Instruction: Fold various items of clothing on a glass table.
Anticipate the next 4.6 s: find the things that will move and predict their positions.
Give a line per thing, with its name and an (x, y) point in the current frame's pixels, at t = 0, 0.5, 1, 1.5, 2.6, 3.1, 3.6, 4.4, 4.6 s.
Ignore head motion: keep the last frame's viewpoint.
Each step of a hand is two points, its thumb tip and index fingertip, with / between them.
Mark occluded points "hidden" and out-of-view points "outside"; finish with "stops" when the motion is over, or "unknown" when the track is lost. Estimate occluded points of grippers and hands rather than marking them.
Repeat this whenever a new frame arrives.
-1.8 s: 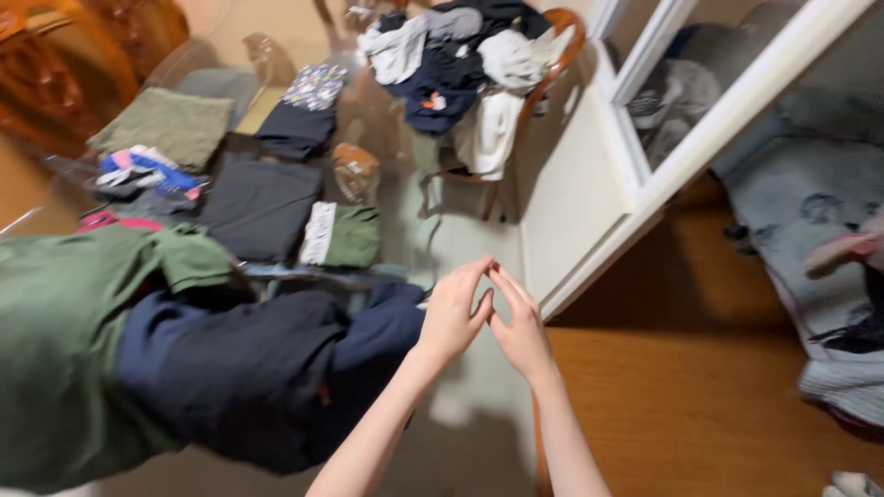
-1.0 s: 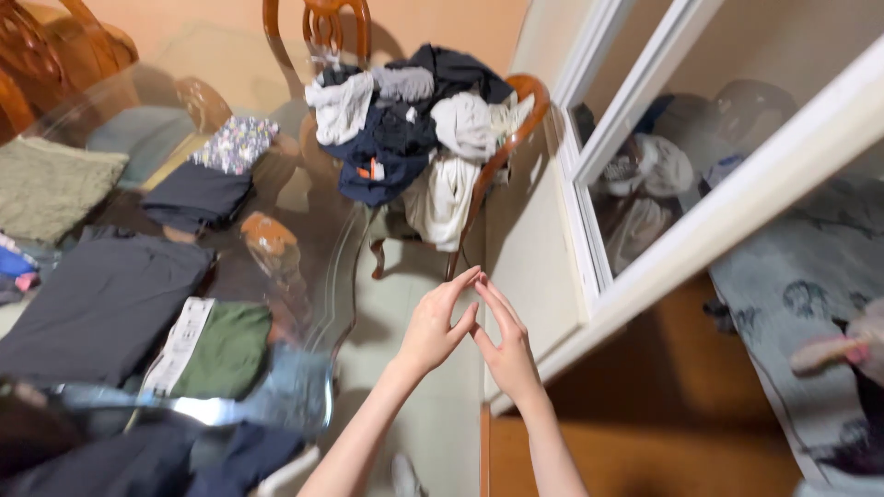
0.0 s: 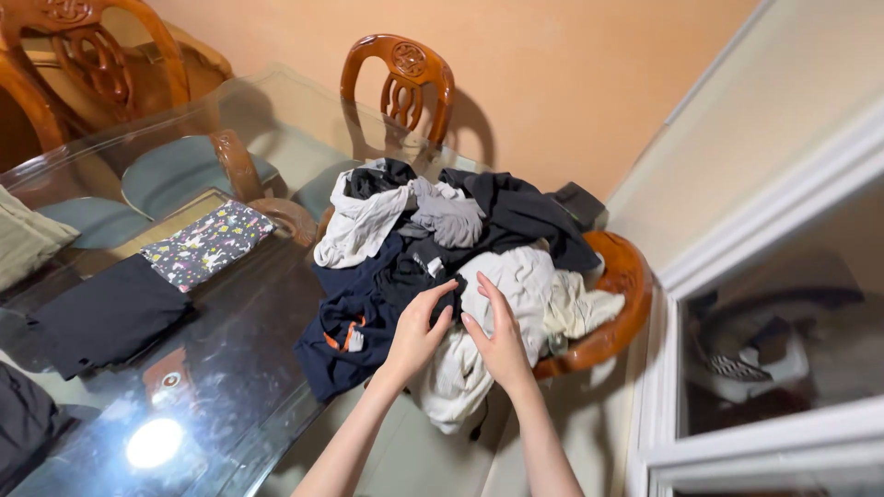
grey T-shirt with teal collar: (447, 215) (438, 204) (393, 179) (260, 237) (172, 350) (167, 371) (136, 278) (19, 275) (28, 281)
left hand: (449, 310)/(452, 284) (423, 243)/(418, 223) (383, 204)/(406, 205) (203, 273)/(176, 256) (176, 363)/(113, 340) (129, 324)/(116, 305) (150, 321)/(144, 299) outside outside
right hand: (465, 318)/(479, 275) (443, 232)/(463, 201) (390, 181)/(397, 148) (303, 211)/(295, 178) (147, 283)/(98, 290) (163, 314)/(101, 261) (11, 126)/(12, 139) (110, 115)/(87, 111) (118, 99)/(96, 88)

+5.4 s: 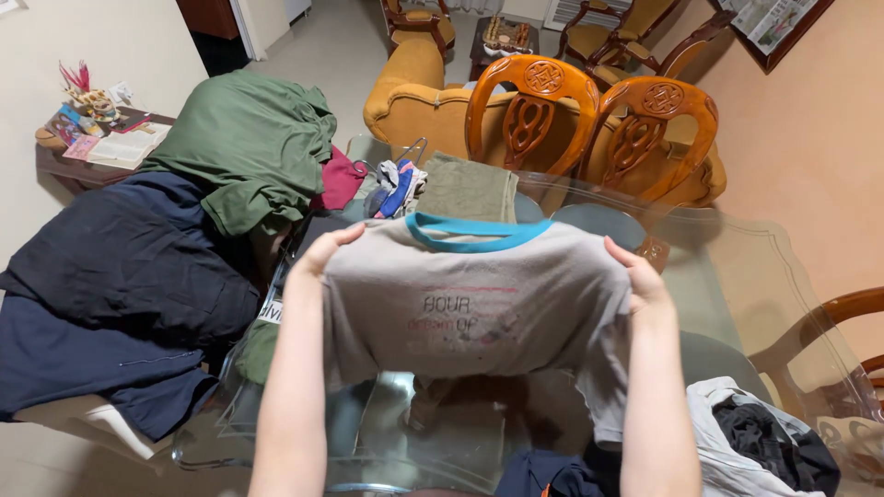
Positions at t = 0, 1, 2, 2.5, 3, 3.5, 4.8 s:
grey T-shirt with teal collar: (472, 304) (473, 322) (469, 268) (443, 205) (438, 202) (419, 249) (476, 135)
left hand: (362, 227)/(379, 230) (468, 273)/(433, 201) (518, 162)/(515, 152) (446, 44)/(432, 46) (449, 19)/(435, 8) (488, 121)/(467, 107) outside
right hand: (607, 240)/(584, 248) (500, 280)/(488, 271) (492, 261)/(494, 239) (527, 226)/(523, 210) (526, 206)/(523, 191) (450, 241)/(446, 207) (740, 135)/(737, 103)

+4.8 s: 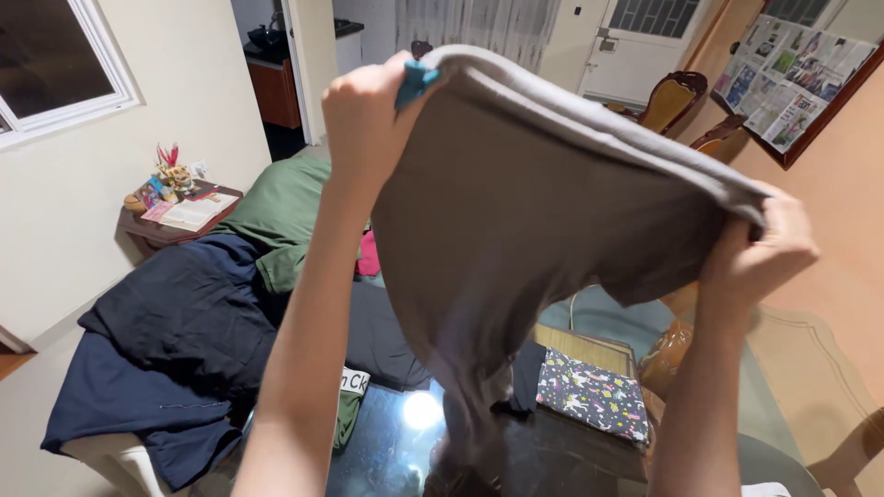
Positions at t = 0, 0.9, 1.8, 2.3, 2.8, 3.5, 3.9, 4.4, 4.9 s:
grey T-shirt with teal collar: (504, 214) (501, 260) (560, 234) (476, 402) (433, 427) (437, 444) (447, 426) (458, 397) (486, 403)
left hand: (438, 76)/(405, 81) (449, 127)/(435, 130) (481, 177)/(464, 161) (410, 439)/(407, 427) outside outside outside (380, 485)/(394, 470) (431, 489)/(444, 426)
right hand: (742, 227)/(734, 200) (714, 243)/(717, 238) (740, 250)/(732, 228) (614, 480)/(613, 466) outside outside outside outside outside/(538, 489)

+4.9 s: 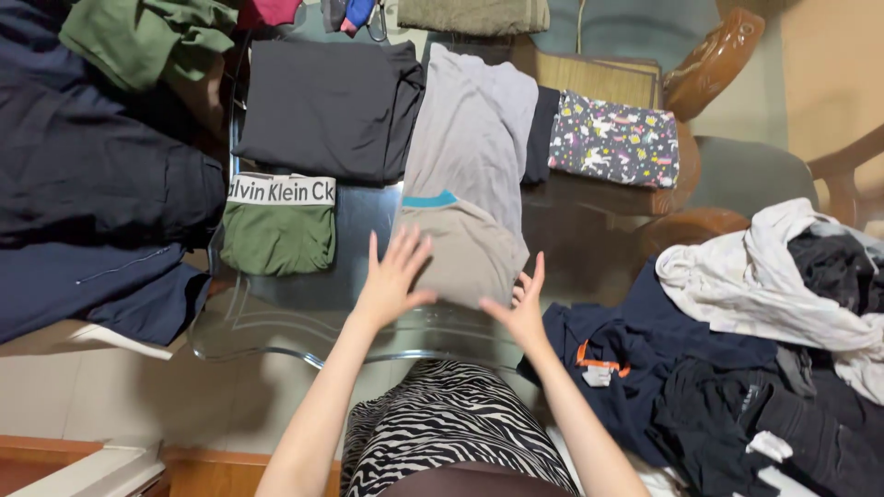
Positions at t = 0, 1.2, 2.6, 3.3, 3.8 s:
grey T-shirt with teal collar: (467, 193) (451, 271) (352, 97) (336, 86) (324, 93)
left hand: (434, 295)/(428, 234) (386, 241)/(400, 224) (299, 91)/(276, 77) (346, 104)/(339, 68) (350, 125)/(338, 90)
right hand: (490, 295)/(536, 256) (526, 270)/(522, 265) (388, 104)/(405, 90) (339, 103)/(340, 69) (362, 137)/(366, 96)

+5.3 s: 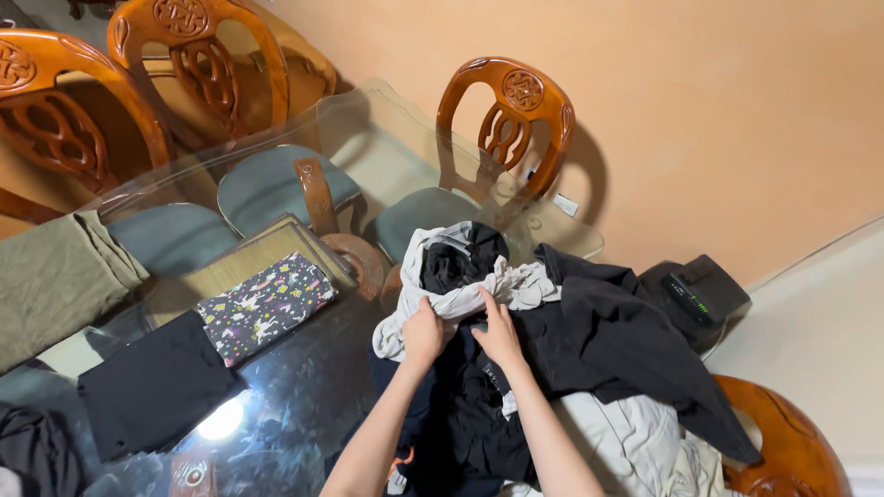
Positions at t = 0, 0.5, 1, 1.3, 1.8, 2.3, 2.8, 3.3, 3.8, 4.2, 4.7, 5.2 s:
white garment with pastel print: (439, 297) (387, 292) (235, 420) (180, 465) outside outside (108, 460) (142, 459) (86, 486) (93, 469) (110, 458) (124, 448)
left hand: (436, 317)/(420, 293) (330, 235)/(354, 214) (151, 471)/(97, 423) outside outside outside (151, 462)/(182, 467) outside outside outside outside outside
right hand: (472, 328)/(484, 281) (409, 300)/(444, 250) (204, 427)/(187, 392) (153, 496)/(100, 492) outside (59, 496)/(68, 484) outside (39, 452)/(25, 451) (13, 469)/(4, 485) outside (81, 434)/(76, 429) (133, 427)/(117, 422)

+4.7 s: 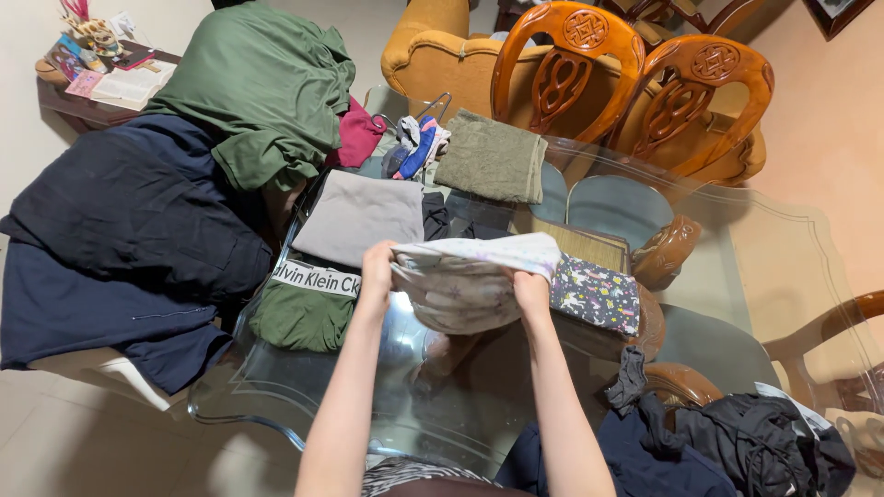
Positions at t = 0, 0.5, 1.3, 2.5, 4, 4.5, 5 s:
white garment with pastel print: (470, 280) (481, 284) (477, 276) (465, 296) (494, 328) (476, 310) (471, 297)
left hand: (396, 252)/(406, 246) (452, 260)/(472, 266) (416, 253)/(422, 237) (398, 287)/(378, 277) (501, 274)/(505, 259) (449, 256)/(450, 249) (460, 248)/(462, 249)
right hand: (511, 266)/(507, 260) (510, 286)/(504, 272) (476, 278)/(460, 262) (582, 260)/(555, 197) (500, 242)/(498, 192) (522, 270)/(503, 219) (538, 248)/(530, 239)

